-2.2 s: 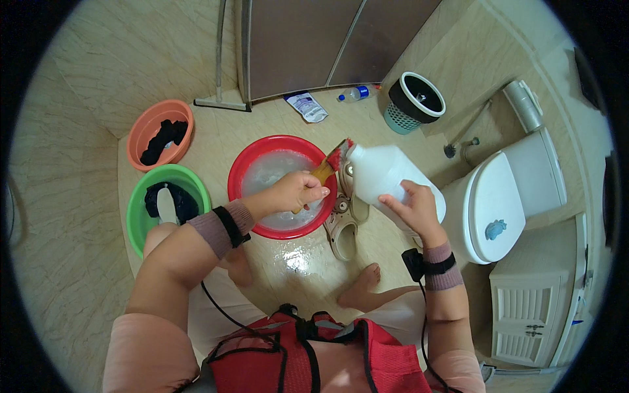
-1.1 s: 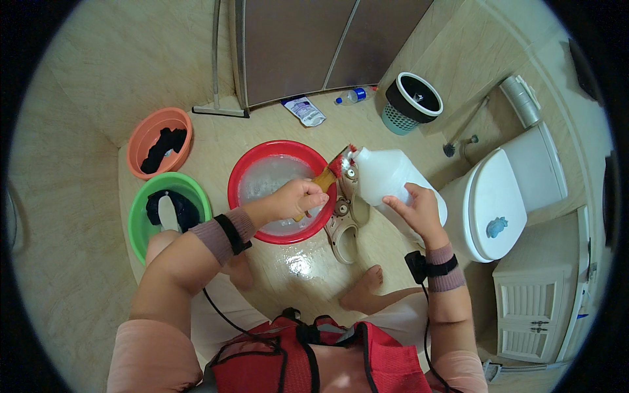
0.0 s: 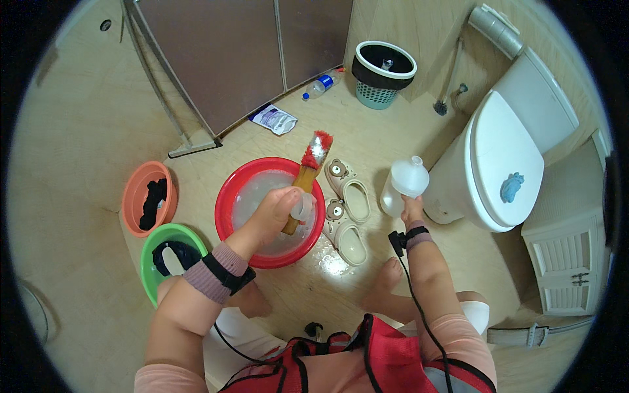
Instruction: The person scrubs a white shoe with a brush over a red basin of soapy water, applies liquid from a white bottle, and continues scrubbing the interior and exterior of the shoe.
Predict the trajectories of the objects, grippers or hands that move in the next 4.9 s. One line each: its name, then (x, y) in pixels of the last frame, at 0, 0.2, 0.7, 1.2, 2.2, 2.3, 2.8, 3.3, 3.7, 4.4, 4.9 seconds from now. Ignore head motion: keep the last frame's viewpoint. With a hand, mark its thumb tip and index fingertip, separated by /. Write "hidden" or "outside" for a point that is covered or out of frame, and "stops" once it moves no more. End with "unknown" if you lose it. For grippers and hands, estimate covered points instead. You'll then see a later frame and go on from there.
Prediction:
wooden scrub brush with red bristles: (308, 175) (314, 175) (322, 164) (316, 170) (315, 170) (317, 171) (312, 171) (319, 169) (355, 164) (395, 177) (387, 176)
translucent bottle cap: (304, 205) (313, 202) (326, 205) (422, 177) (413, 178) (417, 179) (413, 177) (415, 174) (421, 179) stops
left hand: (296, 191)/(308, 203) (303, 184)/(318, 199) (316, 177)/(333, 189) (314, 181)/(327, 190) (316, 183)/(328, 193) (317, 183)/(329, 194) (313, 181)/(326, 192) (312, 178)/(321, 186) (341, 163)/(343, 170) (308, 181)/(315, 186) (338, 226)/(345, 236)
right hand: (398, 193)/(405, 184) (396, 203)/(402, 198) (322, 204)/(317, 173) (415, 177)/(423, 175) (412, 182)/(423, 176) (413, 181)/(424, 174) (413, 182)/(420, 173) (410, 179)/(416, 172) (366, 165)/(358, 176) (388, 181)/(383, 180) (385, 181)/(380, 179)

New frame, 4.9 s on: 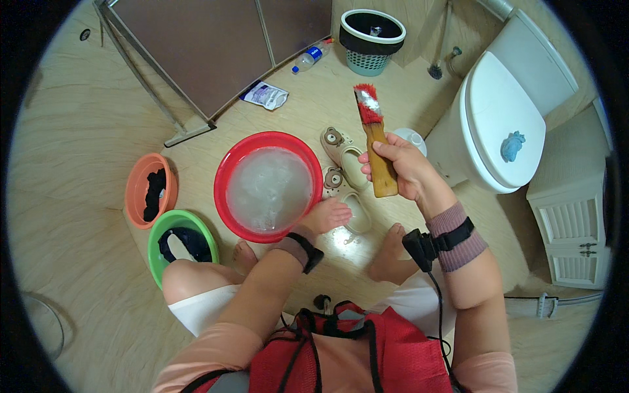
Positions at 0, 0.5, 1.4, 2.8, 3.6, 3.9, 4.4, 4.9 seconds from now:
wooden scrub brush with red bristles: (375, 137) (384, 138) (372, 128) (295, 97) (267, 103) (257, 108) (273, 107) (296, 92)
white clog with bear charm: (347, 200) (341, 195) (325, 150) (220, 135) (206, 141) (204, 140) (215, 134) (228, 127)
left hand: (335, 195)/(344, 205) (328, 193)/(342, 191) (304, 135)/(330, 125) (233, 145)/(230, 128) (241, 148)/(240, 136) (243, 146)/(245, 135) (255, 147)/(254, 135) (220, 127)/(234, 118)
right hand: (374, 143)/(369, 141) (383, 143)/(376, 137) (370, 138)/(364, 131) (301, 124)/(298, 108) (284, 137)/(281, 104) (280, 141)/(278, 108) (286, 137)/(286, 109) (298, 109)/(298, 93)

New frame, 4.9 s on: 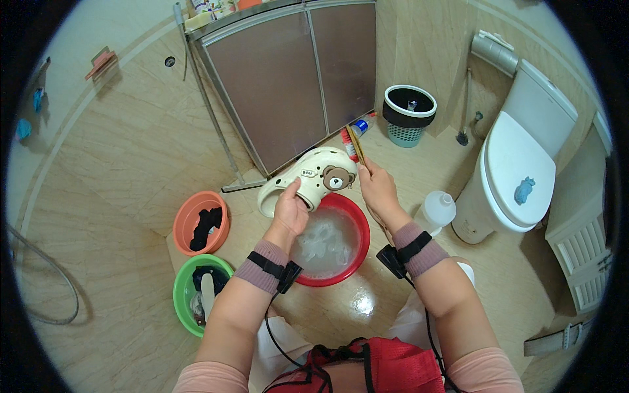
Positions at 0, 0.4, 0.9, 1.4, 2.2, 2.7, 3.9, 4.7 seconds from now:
wooden scrub brush with red bristles: (360, 157) (358, 166) (340, 171) (345, 175) (325, 176) (318, 177) (355, 165) (351, 161)
white clog with bear charm: (309, 177) (300, 179) (297, 196) (304, 201) (293, 201) (292, 201) (300, 191) (296, 183)
left hand: (298, 177)/(308, 172) (308, 184)/(310, 174) (320, 196)/(323, 189) (327, 207)/(327, 199) (327, 208)/(323, 196) (325, 204)/(320, 190) (323, 199)/(321, 187) (308, 190)/(306, 177)
right hand: (361, 171)/(360, 159) (357, 176)/(359, 173) (346, 184)/(346, 178) (339, 187)/(341, 179) (335, 189)/(336, 178) (332, 190)/(332, 177) (357, 171)/(355, 167) (350, 174)/(350, 163)

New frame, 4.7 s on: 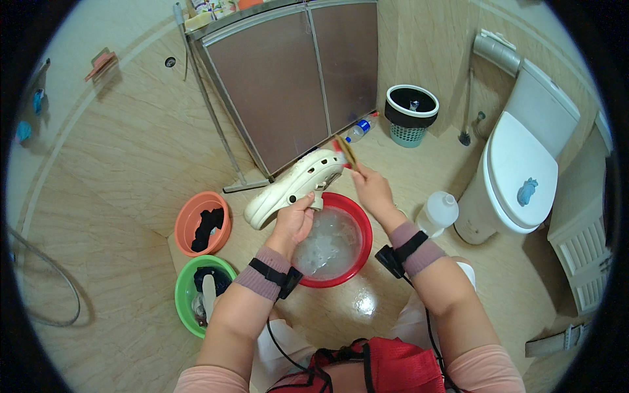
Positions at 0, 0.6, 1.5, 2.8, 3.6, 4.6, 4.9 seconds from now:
wooden scrub brush with red bristles: (352, 162) (334, 163) (319, 173) (308, 178) (325, 170) (314, 171) (315, 172)
white clog with bear charm: (296, 185) (295, 193) (294, 194) (294, 200) (296, 198) (290, 196) (291, 196)
left hand: (309, 192)/(306, 178) (315, 193)/(311, 179) (325, 201)/(321, 186) stops
right hand: (350, 176)/(351, 165) (336, 187)/(336, 169) (328, 196)/(328, 176) (325, 194)/(325, 177) (333, 191)/(334, 173) (326, 196)/(326, 175) (326, 198)/(326, 178)

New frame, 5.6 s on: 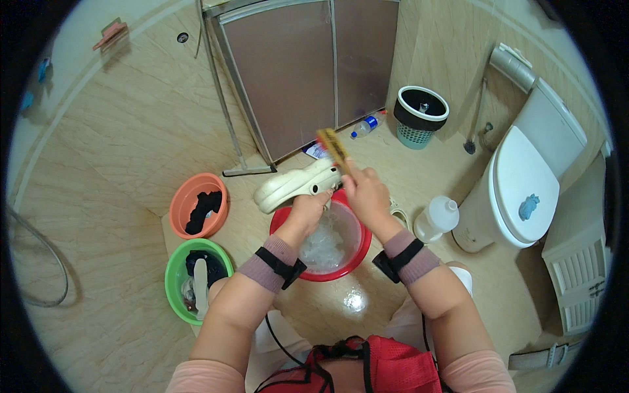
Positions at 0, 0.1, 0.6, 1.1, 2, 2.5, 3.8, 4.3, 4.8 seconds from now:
wooden scrub brush with red bristles: (340, 159) (344, 158) (337, 159) (311, 168) (328, 160) (313, 163) (325, 157) (349, 155) (311, 165)
white clog with bear charm: (299, 184) (301, 184) (299, 184) (293, 188) (294, 186) (291, 185) (283, 181) (296, 181) (283, 180)
left hand: (329, 190)/(328, 177) (331, 190)/(329, 177) (328, 193)/(326, 177) (328, 190)/(326, 177) (327, 190)/(327, 179) (323, 190)/(323, 179) (311, 186)/(310, 172) (321, 190)/(322, 181) (316, 187)/(316, 176)
right hand: (339, 184)/(341, 163) (342, 182)/(345, 163) (338, 184)/(341, 164) (327, 191)/(328, 171) (337, 184)/(339, 166) (326, 190)/(329, 169) (336, 175)/(339, 159) (345, 175)/(349, 159) (325, 189)/(326, 167)

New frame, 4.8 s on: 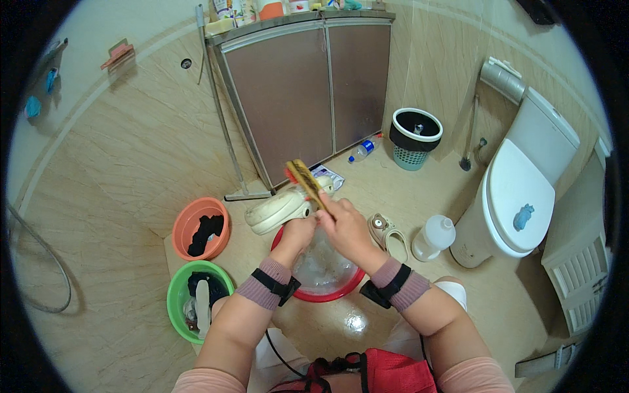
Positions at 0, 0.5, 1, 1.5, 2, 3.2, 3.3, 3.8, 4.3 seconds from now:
wooden scrub brush with red bristles: (313, 190) (341, 177) (324, 181) (334, 176) (343, 173) (327, 205) (330, 204) (317, 205) (320, 204)
white clog with bear charm: (286, 204) (299, 196) (290, 198) (287, 198) (287, 195) (272, 201) (276, 198) (287, 208) (307, 220)
left hand: (318, 211)/(317, 200) (322, 212)/(318, 199) (317, 210)/(314, 197) (316, 208)/(317, 195) (305, 208)/(304, 190) (299, 213)/(295, 199) (290, 208)/(284, 194) (278, 205)/(270, 181) (310, 212)/(307, 188)
right hand: (326, 212)/(326, 192) (346, 203)/(347, 182) (335, 214)/(334, 190) (344, 203)/(346, 182) (344, 199)/(346, 182) (336, 222)/(338, 210) (336, 223)/(337, 211) (331, 230)/(332, 203) (332, 228)/(333, 199)

